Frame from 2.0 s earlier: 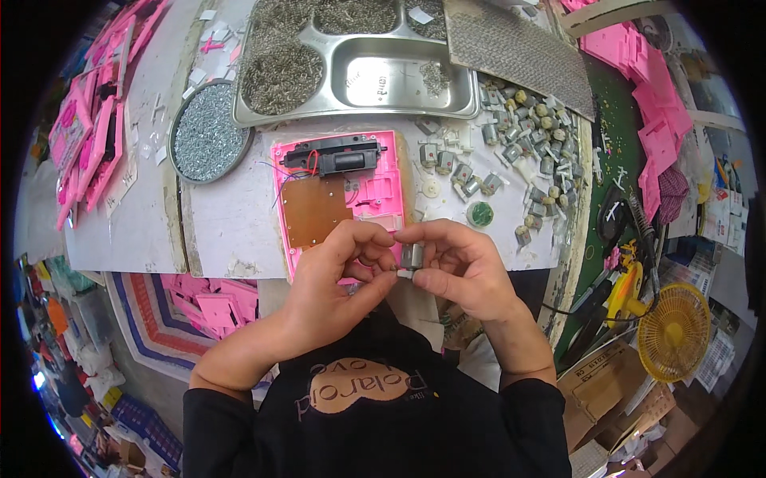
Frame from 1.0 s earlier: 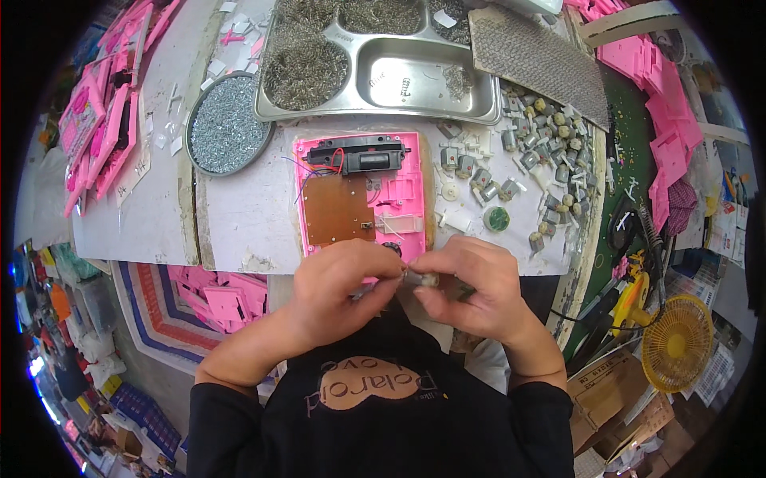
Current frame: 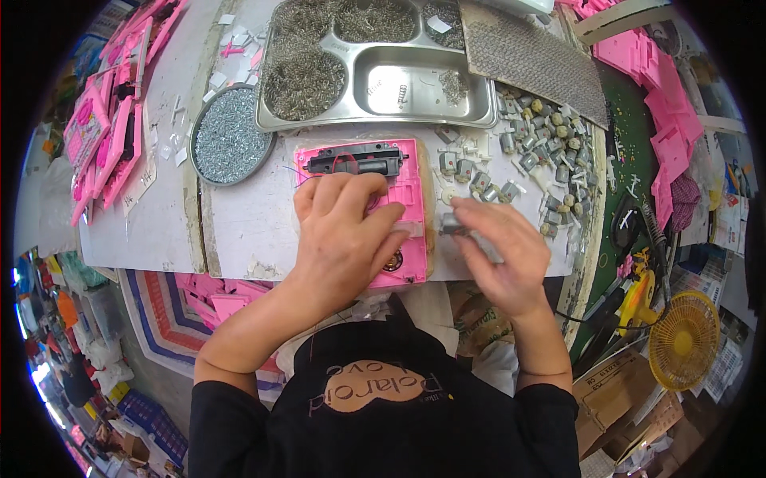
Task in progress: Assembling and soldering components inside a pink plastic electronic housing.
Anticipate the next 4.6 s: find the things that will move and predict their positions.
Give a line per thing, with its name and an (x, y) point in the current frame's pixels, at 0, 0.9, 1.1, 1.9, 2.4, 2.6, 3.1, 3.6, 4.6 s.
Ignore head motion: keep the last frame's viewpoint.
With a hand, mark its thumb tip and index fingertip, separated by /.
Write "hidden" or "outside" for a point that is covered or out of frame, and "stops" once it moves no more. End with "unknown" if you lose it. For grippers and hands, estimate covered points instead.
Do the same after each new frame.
small silver DC motor: (454, 223) (403, 195) (405, 195) hidden hidden hidden hidden (402, 197) (402, 197)
left hand: (396, 235)/(397, 214) (323, 193)/(307, 162) (323, 205)/(320, 189) (336, 223)/(331, 209) (351, 228)/(348, 212) (350, 225)/(348, 212) (340, 229)/(340, 212) (351, 227)/(348, 213) (383, 202)/(389, 189)
right hand: (458, 237)/(460, 212) (415, 211)/(411, 185) (420, 208)/(415, 184) (338, 205)/(330, 196) (383, 224)/(368, 208) (379, 220)/(363, 206) (377, 222)/(361, 205) (407, 207)/(410, 194) (399, 168)/(406, 174)

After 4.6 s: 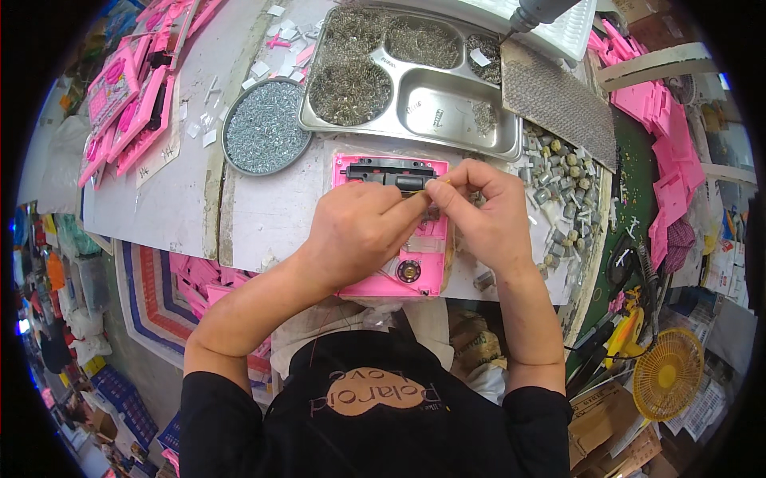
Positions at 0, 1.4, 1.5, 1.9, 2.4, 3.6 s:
black-handled soldering iron: (647, 277) (647, 277) (647, 277) (647, 277) (647, 277) (516, 256)
left hand: (409, 217)/(417, 205) (363, 219)/(367, 198) (416, 230)/(431, 203) (410, 220)/(412, 210) stops
right hand: (430, 187)/(435, 194) (440, 218)/(449, 210) (433, 219)/(445, 211) (428, 220)/(442, 215) (636, 301)/(636, 293) (473, 274)/(494, 256)

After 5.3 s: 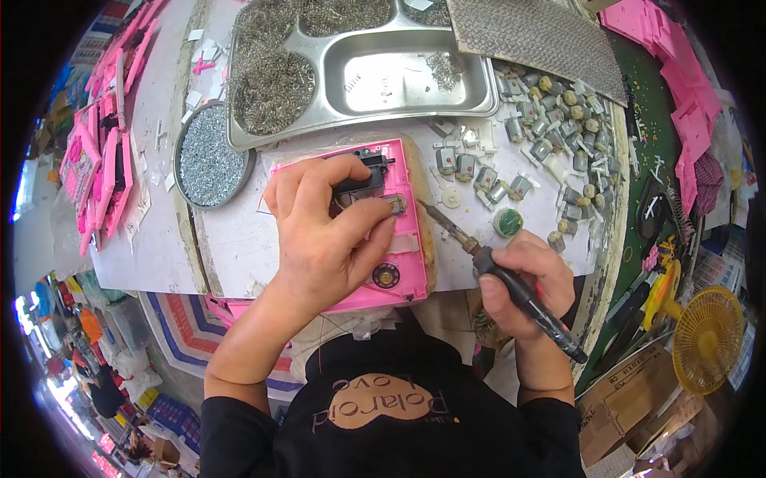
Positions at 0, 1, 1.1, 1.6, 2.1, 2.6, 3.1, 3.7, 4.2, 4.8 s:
black-handled soldering iron: (503, 281) (486, 286) (487, 285) (496, 288) (501, 287) (469, 289) (224, 243) (298, 189) (292, 195) (276, 202)
left hand: (379, 223)/(383, 210) (380, 224)/(382, 212) (381, 224)/(383, 212) (381, 223)/(383, 211) (289, 213)/(284, 185) (316, 204)/(314, 186) (298, 216)/(298, 203) (335, 200)/(339, 188) (337, 202)/(340, 195) (336, 209)/(334, 199)
right hand: (475, 277)/(500, 252) (458, 282)/(477, 261) (462, 283)/(481, 261) (469, 281)/(490, 257) (489, 271)/(514, 245) (468, 267)/(495, 230) (310, 206)/(268, 149) (350, 188)/(343, 105) (347, 192)/(337, 109) (348, 197)/(326, 119)

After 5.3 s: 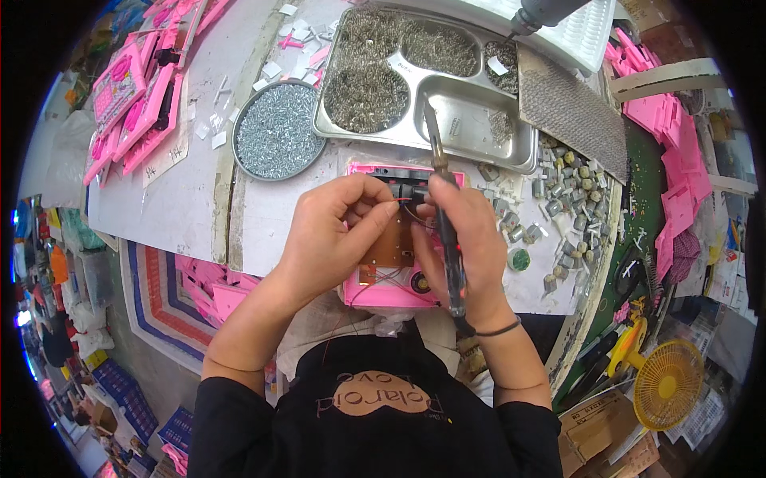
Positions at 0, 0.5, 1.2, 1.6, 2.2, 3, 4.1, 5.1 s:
black-handled soldering iron: (446, 213) (513, 253) (474, 278) (472, 275) (484, 274) (440, 237) (481, 268) (476, 266)
right hand: (422, 224)/(432, 178) (487, 262)/(509, 232) (460, 280)/(469, 266) (459, 274)/(462, 261) (470, 275)/(473, 264) (420, 249)/(429, 215) (467, 262)/(468, 246) (462, 260)/(463, 247)

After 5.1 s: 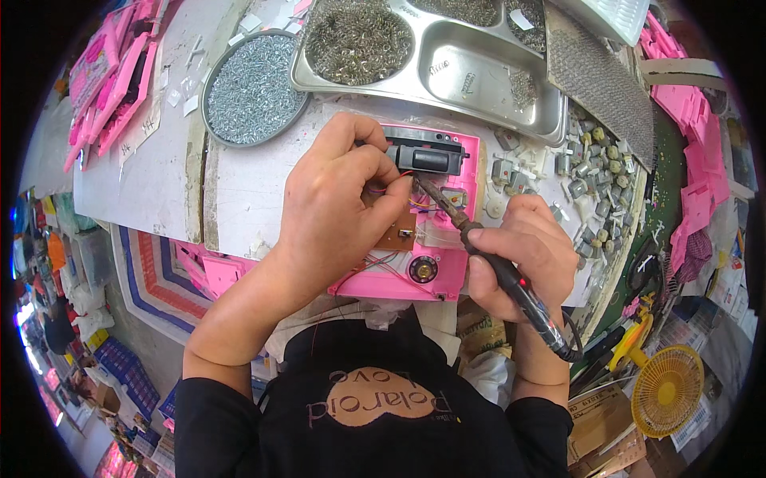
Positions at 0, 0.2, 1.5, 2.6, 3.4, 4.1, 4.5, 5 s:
black-handled soldering iron: (491, 257) (494, 257) (579, 267) (578, 272) (561, 257) (553, 319) (523, 318) (515, 316)
left hand: (399, 184)/(385, 182) (401, 184)/(386, 183) (426, 242)/(441, 231) (428, 223)/(432, 215) (425, 229)/(432, 214) (411, 254)/(415, 244) stops
right hand: (473, 247)/(476, 234) (474, 246)/(479, 233) (553, 293)/(588, 275) (485, 252)/(512, 218) (446, 230)/(483, 195) (541, 324)/(555, 306) (502, 317)/(516, 305) (497, 316)/(510, 306)

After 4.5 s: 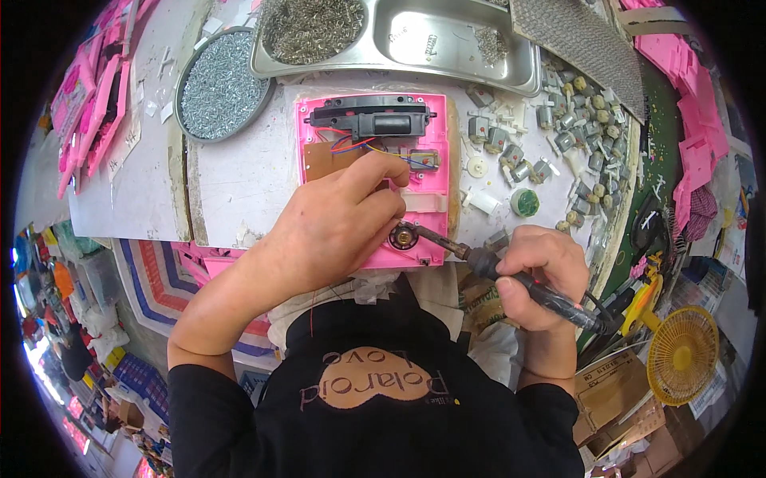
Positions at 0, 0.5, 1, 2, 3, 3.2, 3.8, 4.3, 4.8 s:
black-handled soldering iron: (505, 274) (489, 272) (526, 275) (504, 270) (679, 311) (677, 287) (683, 270) stops
left hand: (385, 221)/(394, 212) (389, 220)/(395, 209) (389, 225)/(395, 217) (382, 235)/(392, 222) (358, 226)/(380, 212) (350, 229)/(379, 212) (356, 238)/(383, 218) (393, 189)/(415, 163) (396, 188)/(415, 164)
right hand: (493, 280)/(506, 266) (488, 279)/(499, 267) (518, 287)/(533, 268) (492, 280)/(505, 269) (683, 315)/(680, 317) (679, 279)/(676, 279) (435, 159)/(455, 160) (436, 164)/(457, 172) (444, 161)/(460, 164)

